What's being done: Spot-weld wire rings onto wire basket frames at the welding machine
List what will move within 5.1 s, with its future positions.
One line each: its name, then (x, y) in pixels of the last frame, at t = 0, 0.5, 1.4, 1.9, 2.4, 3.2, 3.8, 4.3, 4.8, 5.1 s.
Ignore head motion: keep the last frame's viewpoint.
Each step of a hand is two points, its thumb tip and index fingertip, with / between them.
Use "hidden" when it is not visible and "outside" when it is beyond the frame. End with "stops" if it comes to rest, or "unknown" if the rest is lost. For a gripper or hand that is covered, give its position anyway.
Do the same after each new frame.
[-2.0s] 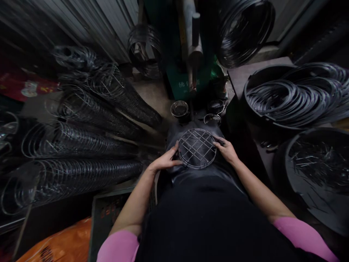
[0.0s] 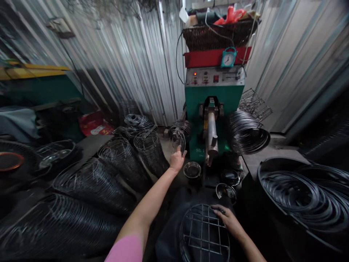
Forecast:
round wire basket frame: (205, 234) (202, 239) (204, 236) (204, 236) (205, 238) hidden hidden (216, 193) (212, 194) (211, 197)
thin wire ring: (178, 142) (183, 180) (204, 233) (204, 235) (205, 236) hidden hidden hidden hidden hidden
bunch of short wire pieces: (220, 210) (225, 221) (234, 246) (241, 238) (246, 230) (241, 232) (241, 245) (232, 221) (223, 196) (224, 203)
left hand: (184, 150)/(179, 145) (169, 178)/(173, 175) (187, 222)/(188, 210) (191, 260)/(185, 209) outside/(184, 210) unknown

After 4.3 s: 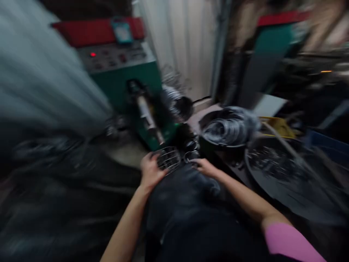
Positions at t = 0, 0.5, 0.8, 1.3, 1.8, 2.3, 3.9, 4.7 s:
round wire basket frame: (168, 159) (167, 162) (166, 164) (165, 163) (161, 156) (156, 156) (158, 148) (161, 158)
bunch of short wire pieces: (189, 169) (176, 158) (177, 161) (175, 162) (169, 157) (167, 151) (193, 158) (194, 163)
left hand: (165, 171)/(159, 158) (170, 170)/(164, 155) (170, 170)/(163, 156) (169, 169)/(161, 156) (163, 163)/(155, 150) (161, 156)/(153, 147) (156, 158)/(142, 150) (164, 168)/(148, 154)
right hand: (192, 171)/(187, 166) (174, 162)/(172, 160) (173, 164)/(169, 166) (171, 166)/(168, 167) (165, 159)/(162, 161) (162, 153)/(160, 154) (190, 158)/(191, 157) (188, 166)/(187, 164)

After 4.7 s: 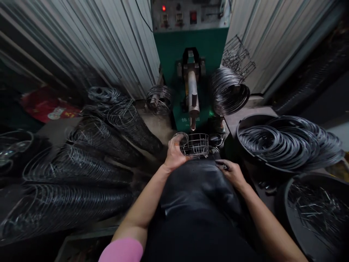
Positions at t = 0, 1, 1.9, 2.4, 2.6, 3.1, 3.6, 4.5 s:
round wire basket frame: (195, 146) (193, 145) (191, 140) (192, 135) (191, 135) (187, 136) (193, 150) (193, 142)
bunch of short wire pieces: (224, 167) (203, 149) (198, 138) (210, 153) (215, 155) (217, 162) (203, 151) (199, 149)
left hand: (192, 156)/(184, 136) (192, 152)/(190, 138) (192, 141)/(189, 129) (190, 134)/(186, 124) (190, 134)/(185, 123) (181, 140)/(171, 132) (193, 159)/(189, 138) (191, 148)/(187, 135)
right hand: (217, 166)/(215, 163) (198, 150)/(194, 149) (198, 139)/(192, 136) (208, 148)/(209, 148) (213, 149)/(214, 149) (212, 160)/(212, 159) (201, 154)/(199, 150) (199, 148)/(191, 146)

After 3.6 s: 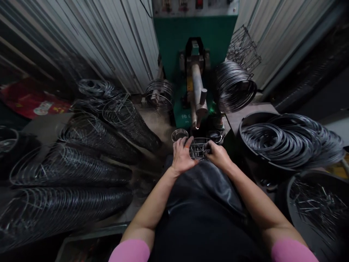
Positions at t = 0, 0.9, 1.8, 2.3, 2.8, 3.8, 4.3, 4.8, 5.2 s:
round wire basket frame: (197, 149) (198, 141) (196, 135) (196, 133) (197, 136) (197, 169) (196, 164) (197, 144) (196, 138)
bunch of short wire pieces: (208, 150) (204, 148) (214, 150) (216, 162) (219, 175) (223, 191) (230, 166) (222, 173) (221, 176)
left hand: (197, 159)/(193, 136) (195, 148)/(191, 133) (195, 134)/(189, 124) (194, 130)/(187, 120) (194, 137)/(188, 125) (191, 169)/(197, 159) (189, 161)/(192, 151) (190, 144)/(191, 135) (188, 138)/(188, 129)
right hand: (205, 153)/(203, 149) (204, 148)/(195, 146) (209, 148)/(210, 148) (214, 155)/(214, 154) (215, 168)/(214, 168) (216, 193)/(217, 195) (222, 166)/(222, 159) (217, 169)/(216, 167) (219, 169)/(219, 170)

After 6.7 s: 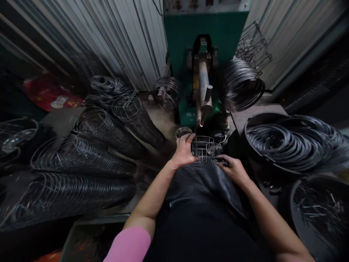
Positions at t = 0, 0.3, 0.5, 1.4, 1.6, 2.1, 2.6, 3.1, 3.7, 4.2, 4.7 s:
round wire basket frame: (201, 148) (202, 150) (205, 151) (203, 143) (200, 140) (199, 136) (198, 131) (197, 130) (197, 130) (195, 130) (202, 142)
bunch of short wire pieces: (224, 162) (215, 151) (215, 156) (209, 149) (206, 145) (207, 138) (219, 152) (225, 162) (220, 172) (227, 164) (222, 157)
left hand: (199, 158)/(195, 134) (205, 159)/(202, 137) (205, 160)/(202, 138) (201, 150)/(198, 130) (200, 145)/(196, 126) (201, 138)/(195, 120) (200, 132)/(194, 115) (199, 130)/(194, 113) (199, 130)/(194, 112) (191, 135)/(180, 124) (199, 153)/(193, 130)
right hand: (218, 164)/(215, 160) (212, 153)/(210, 151) (210, 156)/(205, 155) (207, 150)/(200, 148) (205, 145)/(199, 143) (205, 137)/(200, 135) (216, 151)/(215, 151) (225, 154)/(225, 154) (217, 173)/(217, 172) (227, 158)/(226, 159) (218, 159)/(215, 155)

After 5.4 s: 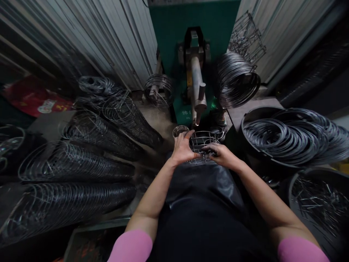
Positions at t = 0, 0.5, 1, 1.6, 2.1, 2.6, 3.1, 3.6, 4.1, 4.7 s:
round wire basket frame: (201, 147) (197, 140) (195, 137) (193, 133) (195, 130) (195, 138) (195, 146) (197, 146) (199, 147) (195, 136)
bunch of short wire pieces: (210, 153) (206, 145) (204, 138) (201, 132) (214, 147) (221, 152) (225, 160) (205, 151) (205, 152) (203, 137)
left hand: (201, 155)/(195, 131) (197, 147)/(191, 125) unknown
right hand: (206, 154)/(201, 150) (205, 146)/(197, 143) (202, 139)/(196, 136) (201, 133)/(195, 130) (212, 141)/(213, 141) (220, 145)/(220, 144) (216, 160)/(213, 158) (203, 152)/(198, 149) (203, 154)/(198, 150) (200, 138)/(196, 138)

